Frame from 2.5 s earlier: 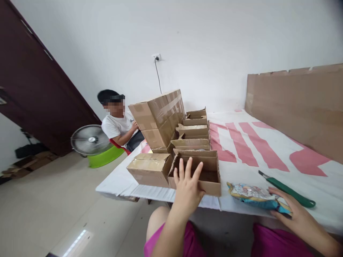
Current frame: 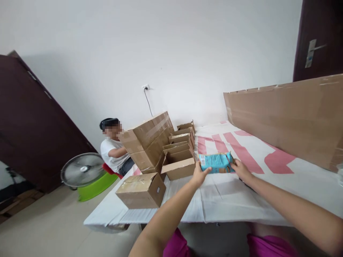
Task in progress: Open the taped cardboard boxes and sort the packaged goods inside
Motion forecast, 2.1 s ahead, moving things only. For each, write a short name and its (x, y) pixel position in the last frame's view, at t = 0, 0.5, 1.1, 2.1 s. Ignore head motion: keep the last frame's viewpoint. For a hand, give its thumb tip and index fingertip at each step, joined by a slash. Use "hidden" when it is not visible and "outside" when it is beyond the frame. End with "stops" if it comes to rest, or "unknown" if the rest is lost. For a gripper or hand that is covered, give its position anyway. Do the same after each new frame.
blue snack bag: (216, 163) (179, 179) (181, 177) (173, 179)
left hand: (212, 168)/(205, 162) (178, 184)/(164, 179) (186, 183)/(181, 178) (132, 192)/(120, 193)
right hand: (228, 162)/(228, 163) (214, 194)/(211, 191) (214, 193)/(213, 194) (213, 194)/(214, 195)

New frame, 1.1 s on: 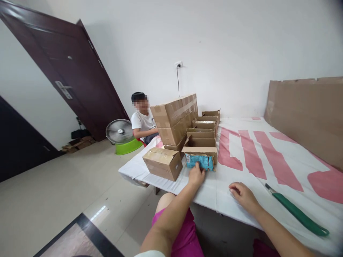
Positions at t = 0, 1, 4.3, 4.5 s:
taped cardboard box: (163, 163) (166, 165) (232, 186) (232, 186)
green utility knife: (297, 211) (297, 211) hidden (275, 196)
left hand: (202, 169)/(199, 162) (155, 160)/(145, 158) (205, 187)/(212, 165) (205, 187)/(212, 166)

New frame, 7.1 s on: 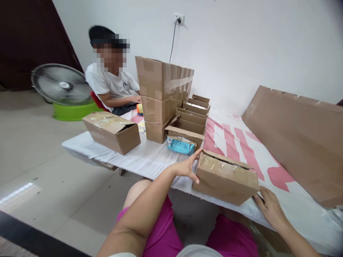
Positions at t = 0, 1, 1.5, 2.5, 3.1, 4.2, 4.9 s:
taped cardboard box: (225, 178) (240, 174) (237, 175) (226, 168) (220, 174) (215, 171) (217, 169)
green utility knife: (261, 196) (267, 203) (270, 206) stops
small white sticker: hidden hidden hidden (260, 185) (256, 203) (255, 199) (327, 232)
left hand: (199, 186)/(203, 148) (206, 178)/(210, 158) (207, 178)/(213, 160) unknown
right hand: (256, 197)/(254, 189) (254, 190)/(251, 182) (251, 193)/(248, 184) (247, 198)/(271, 181) (249, 205)/(249, 191) (249, 200)/(249, 197) (310, 217)/(321, 224)

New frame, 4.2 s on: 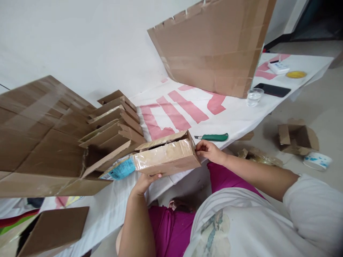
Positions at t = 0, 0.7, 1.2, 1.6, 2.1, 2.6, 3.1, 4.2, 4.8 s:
taped cardboard box: (167, 155) (165, 154) (166, 153) (169, 156) (166, 159) (163, 164) (162, 162) (161, 164) (117, 188)
yellow snack box: hidden hidden hidden hidden hidden (163, 161) (167, 165) (161, 149) (181, 152)
small white sticker: (196, 150) (247, 118) (250, 118) stops
left hand: (164, 172)/(160, 161) (164, 171)/(161, 161) (161, 172)/(161, 163) (145, 175)/(151, 153) (138, 174)/(139, 154) (130, 180)/(144, 171) (155, 190)/(147, 169) (153, 187)/(125, 157) (93, 213)/(81, 190)
right hand: (195, 154)/(198, 149) (238, 117)/(244, 115) (251, 115)/(250, 117) (211, 141)/(206, 131) (194, 147)/(188, 137) (194, 150)/(191, 153) (189, 167)/(172, 144) (169, 150)/(164, 138) (188, 156)/(189, 143)

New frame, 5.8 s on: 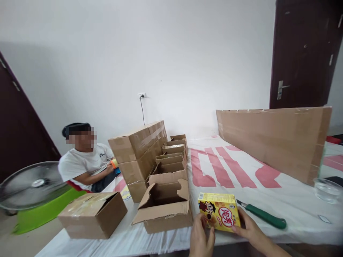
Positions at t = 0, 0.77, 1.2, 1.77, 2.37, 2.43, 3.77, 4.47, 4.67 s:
taped cardboard box: (165, 207) (165, 207) (169, 203) (173, 194) (166, 189) (166, 188) (171, 168) stops
yellow snack box: (219, 212) (225, 170) (217, 208) (218, 211) (218, 210) (218, 210) (218, 210) (170, 184) (170, 184)
left hand: (211, 227)/(206, 216) (216, 181)/(208, 170) (182, 229)/(179, 224) (180, 210)/(178, 216) (171, 206)/(168, 212) (172, 204)/(169, 210) (197, 202)/(194, 190) (165, 190)/(154, 180) (164, 194)/(157, 185)
right hand: (231, 226)/(227, 212) (235, 171)/(231, 171) (228, 203)/(225, 201) (229, 209)/(228, 204) (228, 209)/(228, 204) (228, 209)/(228, 205) (226, 210)/(229, 207) (224, 216)/(224, 211) (224, 217)/(224, 214)

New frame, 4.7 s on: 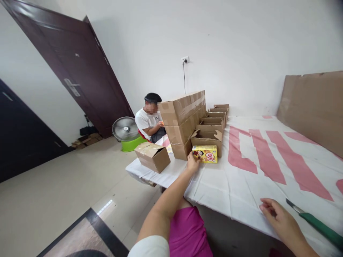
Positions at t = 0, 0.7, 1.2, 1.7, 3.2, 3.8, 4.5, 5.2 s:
taped cardboard box: (152, 157) (156, 156) (196, 192) (250, 185) (250, 188) (258, 191) (265, 195) (262, 193)
green utility knife: (317, 224) (317, 224) (317, 224) (317, 224) (257, 174) (260, 180) (314, 196) (312, 187)
left hand: (199, 160)/(193, 151) (155, 161)/(156, 156) (176, 193)/(176, 192) (220, 166)/(224, 164) (223, 173)/(226, 175) (228, 176)/(228, 180) (234, 179)/(237, 177) (239, 189)/(237, 177)
right hand: (261, 206)/(262, 203) (262, 208)/(262, 207) (265, 206)/(263, 207) (296, 206)/(284, 211) (270, 178)/(256, 166) (269, 180)/(256, 177) (325, 197)/(302, 189) (321, 194)/(311, 182)

